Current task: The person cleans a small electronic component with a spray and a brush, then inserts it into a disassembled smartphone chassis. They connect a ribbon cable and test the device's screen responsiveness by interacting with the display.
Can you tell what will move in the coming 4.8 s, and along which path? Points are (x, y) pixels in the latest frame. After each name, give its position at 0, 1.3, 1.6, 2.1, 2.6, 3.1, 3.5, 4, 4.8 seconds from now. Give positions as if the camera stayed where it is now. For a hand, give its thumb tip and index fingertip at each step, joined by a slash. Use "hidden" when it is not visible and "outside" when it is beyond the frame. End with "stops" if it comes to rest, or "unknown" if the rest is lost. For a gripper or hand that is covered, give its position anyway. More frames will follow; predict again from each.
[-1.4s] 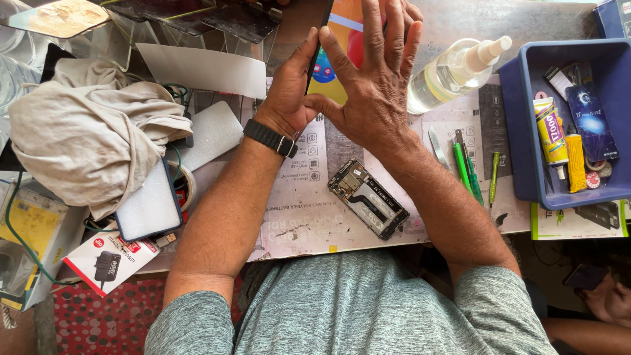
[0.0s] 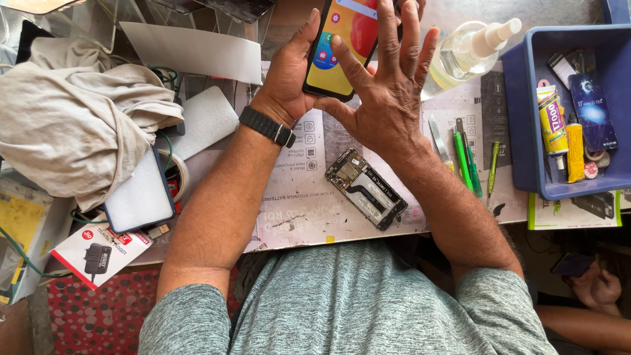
black touchscreen smartphone: (343, 42) (341, 46) (342, 44) (348, 32) (349, 35) (332, 24) (330, 34) (330, 33) (322, 35)
left hand: (307, 16)/(350, 23) (304, 17)/(345, 18) (302, 10)/(356, 19) outside/(366, 22) outside/(373, 12) outside outside/(348, 0) outside outside
right hand: (318, 107)/(333, 43) (323, 144)/(335, 95) (330, 133)/(358, 75) (392, 18)/outside (391, 58)/outside (316, 100)/(403, 32) (330, 103)/(396, 62) (319, 115)/(396, 53) (313, 116)/(387, 41)

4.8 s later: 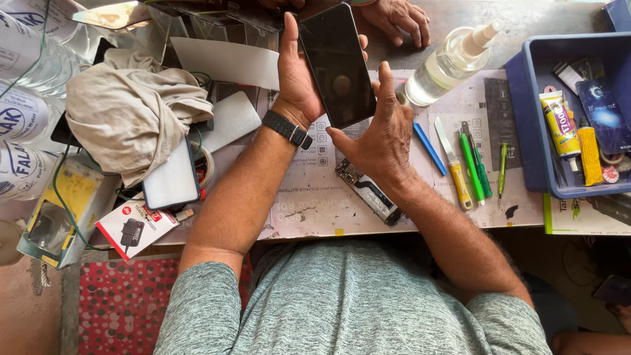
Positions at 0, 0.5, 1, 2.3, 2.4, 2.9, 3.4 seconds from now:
black touchscreen smartphone: (337, 65) (338, 61) (371, 5) hidden hidden hidden hidden
left hand: (281, 16)/(349, 21) (283, 8)/(353, 19) (380, 60)/(376, 44) (363, 116)/(361, 114) (364, 126)/(360, 122) (370, 131)/(367, 125) (373, 123)/(366, 118)
right hand: (332, 133)/(389, 65) (375, 104)/(358, 96) (370, 50)/(365, 45) (372, 81)/(377, 85) (362, 87)/(371, 84) (362, 111)/(373, 98) (354, 105)/(364, 95)

